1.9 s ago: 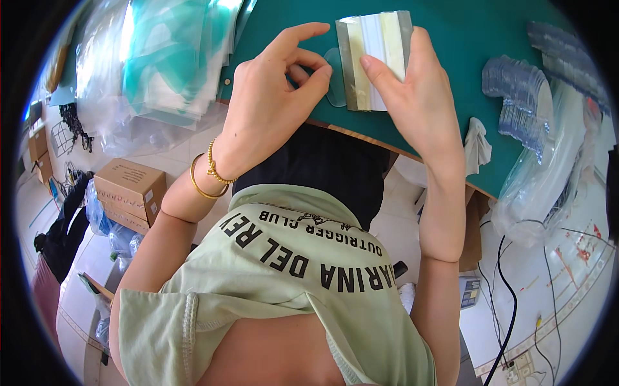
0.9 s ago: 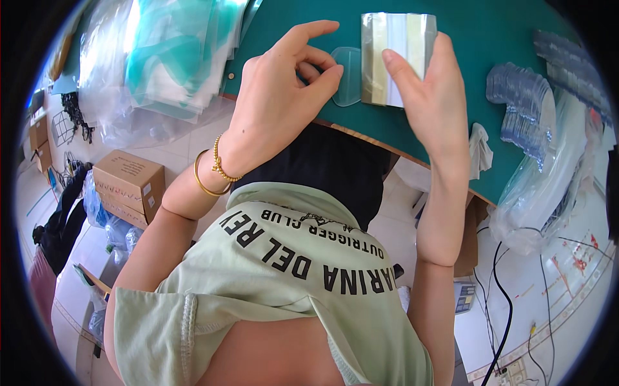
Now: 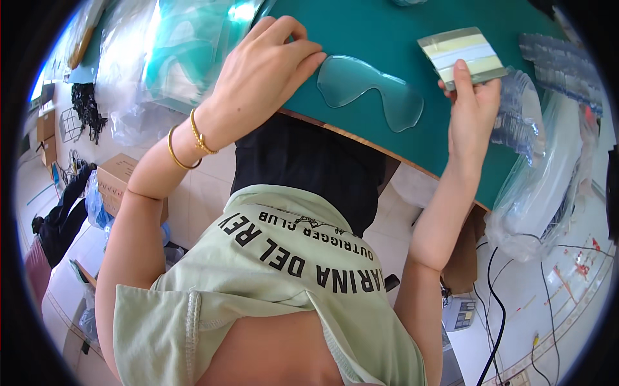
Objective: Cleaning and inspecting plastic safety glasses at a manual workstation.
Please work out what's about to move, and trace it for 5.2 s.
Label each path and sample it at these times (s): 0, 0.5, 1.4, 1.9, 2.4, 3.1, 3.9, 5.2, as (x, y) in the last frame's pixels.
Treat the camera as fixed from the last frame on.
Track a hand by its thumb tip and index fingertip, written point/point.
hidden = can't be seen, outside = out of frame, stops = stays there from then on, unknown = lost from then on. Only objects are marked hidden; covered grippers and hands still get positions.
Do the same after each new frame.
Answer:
yellow and white striped squeegee card: (461, 58) (415, 30) stops
white wiping cloth: (454, 141) (454, 141) (400, 108) (370, 94) (310, 76) (405, 95) (464, 155) (464, 155)
clear goggle lens: (372, 85) (381, 59) (412, 12) outside stops
clear goggle lens: hidden (517, 105) (517, 105) (351, 82) (361, 84) (352, 82) (315, 92) (315, 92)
clear plastic backing sheet: (193, 48) (193, 48) (193, 48) (193, 48) (193, 48) (193, 48) (198, 13) (183, 1)
left hand: (318, 67)/(324, 42) (339, 39)/(342, 21) (307, 59)/(319, 30) (309, 111)/(322, 53) (317, 110)/(322, 59) (314, 108)/(323, 55) (157, 92)/(157, 82) (170, 74)/(179, 80)
right hand: (462, 59)/(463, 54) (547, 127)/(552, 108) (418, 108)/(432, 83) (384, 107)/(383, 89) (322, 91)/(323, 83) (409, 99)/(415, 97) (309, 21)/(294, 5) (175, 82)/(194, 52)

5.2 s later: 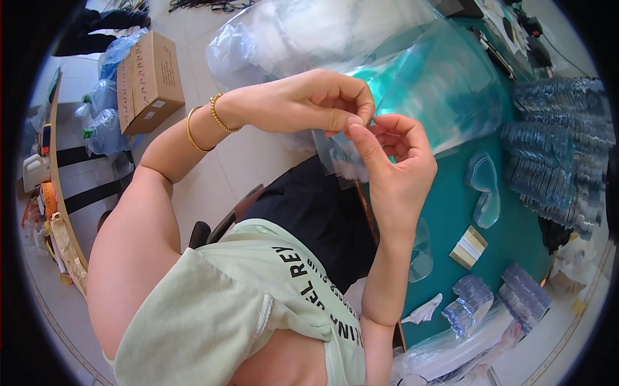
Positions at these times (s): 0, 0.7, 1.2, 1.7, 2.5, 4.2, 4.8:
thin lens-shaped protective film: (382, 101) (391, 99) (401, 79) (465, 137) (383, 283) (412, 237) (414, 240)
clear plastic backing sheet: (426, 92) (430, 86) (430, 86) (359, 79) (401, 133) stops
left hand: (363, 126)/(353, 129) (375, 116)/(369, 123) (383, 81)/(372, 95) outside (365, 257)/(372, 249) (406, 209)/(421, 195) (402, 211)/(420, 200)
right hand: (351, 127)/(377, 121) (383, 117)/(386, 116) (391, 97)/(388, 107) (487, 180)/(480, 174) (402, 312)/(398, 307) (414, 275)/(407, 279) (454, 274)/(458, 274)

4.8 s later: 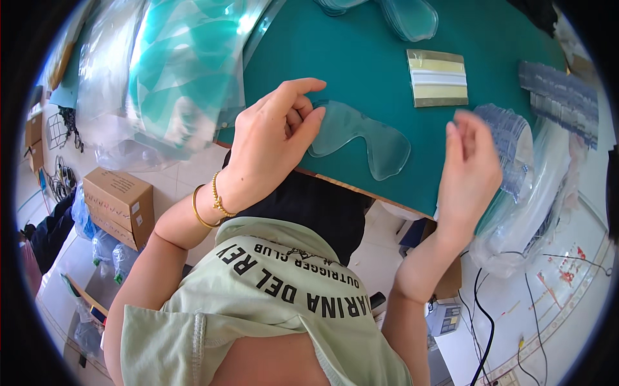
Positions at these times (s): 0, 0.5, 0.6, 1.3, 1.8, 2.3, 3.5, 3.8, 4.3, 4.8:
yellow and white striped squeegee card: (437, 78) (437, 78) (437, 78) (434, 92) (438, 156) (430, 167) (429, 151) (443, 170) (379, 116) (395, 109)
thin lens-shaped protective film: (360, 130) (370, 124) (368, 125) (369, 124) (361, 123) (377, 131) (364, 127) (365, 128) (335, 118) (346, 120)
left hand: (317, 114)/(321, 87) (331, 109)/(335, 84) (332, 110)/(334, 86) (327, 109)/(334, 86) (318, 104)/(322, 79) (350, 119)/(364, 83) (325, 106)/(334, 68) (325, 113)/(333, 77) (312, 110)/(317, 73) (305, 113)/(312, 77)
right hand: (453, 127)/(458, 123) (472, 91)/(460, 41) (467, 97)/(456, 48) (431, 88)/(471, 93) (435, 153)/(451, 163) (422, 156)/(434, 162) (422, 144)/(444, 142) (440, 154)/(451, 161) (379, 105)/(399, 108) (392, 95)/(407, 97)

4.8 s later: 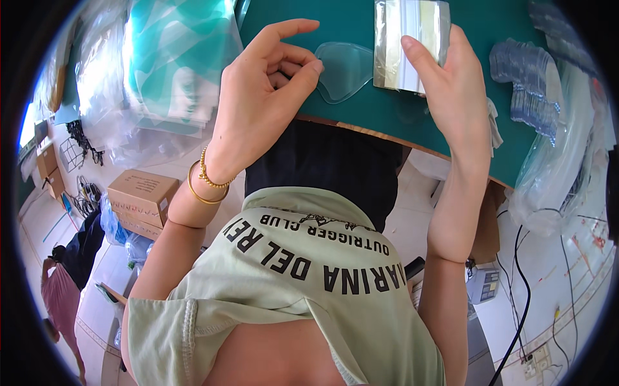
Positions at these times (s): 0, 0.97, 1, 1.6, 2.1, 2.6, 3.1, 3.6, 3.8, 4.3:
yellow and white striped squeegee card: (411, 45) (347, 57) (384, 49) (443, 3) stops
white wiping cloth: (494, 125) (494, 125) (494, 125) (494, 125) (494, 125) (476, 123) (317, 80) (343, 61) (425, 94) (444, 96)
clear goggle lens: (360, 68) (360, 68) (360, 68) (381, 79) outside outside stops
clear goggle lens: hidden hidden hidden (534, 75) (550, 73) (358, 65) (364, 67) (333, 78) (360, 73) (368, 67)
thin lens-shaped protective film: (360, 68) (360, 68) (360, 68) (381, 79) outside outside stops
left hand: (314, 67)/(314, 29) (274, 77)/(273, 42) (265, 75)/(266, 41) (348, 64)/(349, 47) outside (282, 45)/(284, 11) (305, 101)/(315, 39) (308, 103)/(316, 47) (306, 103)/(316, 48) (305, 92)/(316, 38)
right hand: (406, 36)/(422, 39) (360, 55)/(383, 53) (393, 43)/(406, 44) (554, 94)/(554, 78) (553, 98)/(557, 77) (479, 103)/(485, 90) (347, 89)/(343, 77) (357, 67)/(366, 64) (422, 97)/(430, 97) (445, 97)/(451, 95)

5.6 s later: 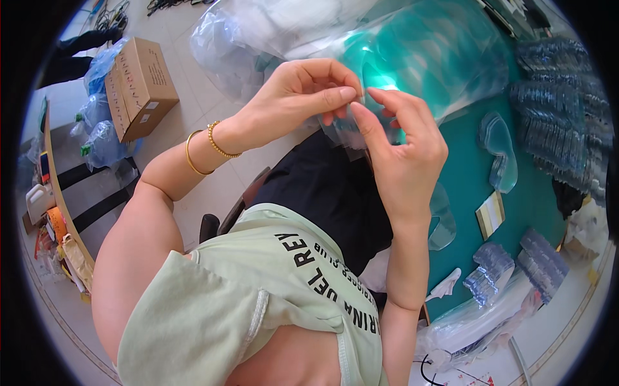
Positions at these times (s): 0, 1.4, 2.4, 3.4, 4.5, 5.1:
yellow and white striped squeegee card: (490, 214) (490, 214) (490, 214) (490, 214) (500, 217) (473, 253)
thin lens-shaped protective film: (377, 82) (398, 263) (431, 200) (434, 203) (438, 204) (435, 201)
clear plastic backing sheet: (426, 63) (433, 104) stops
left hand: (352, 91)/(357, 97) (378, 253)/(385, 238) (413, 173)/(427, 152) (416, 177)/(432, 156) (416, 178)/(436, 161) (417, 173)/(433, 153)
right hand: (365, 111)/(378, 92) (431, 277)/(431, 262) (444, 237)/(434, 240) (445, 238)/(435, 242) (496, 234)/(507, 224) (454, 249)/(465, 252)

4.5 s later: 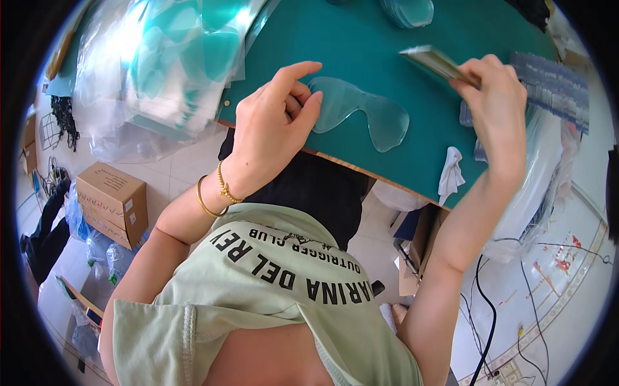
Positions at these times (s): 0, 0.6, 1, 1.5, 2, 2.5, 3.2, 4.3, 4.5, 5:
yellow and white striped squeegee card: (440, 66) (435, 128) (427, 137) (406, 111) (434, 132) (455, 145) (431, 137) (403, 113) (468, 131) (414, 115)
left hand: (315, 99)/(318, 68) (312, 93)/(311, 64) (315, 97)/(318, 64) (348, 109)/(349, 55) unknown
right hand: (464, 88)/(470, 69) (426, 134)/(443, 129) (421, 140)/(424, 134) (402, 119)/(406, 115) (429, 137)/(432, 129) (453, 146)/(449, 140) (426, 143)/(459, 132) (399, 112)/(408, 122) (466, 128)/(459, 124) (420, 115)/(424, 115)

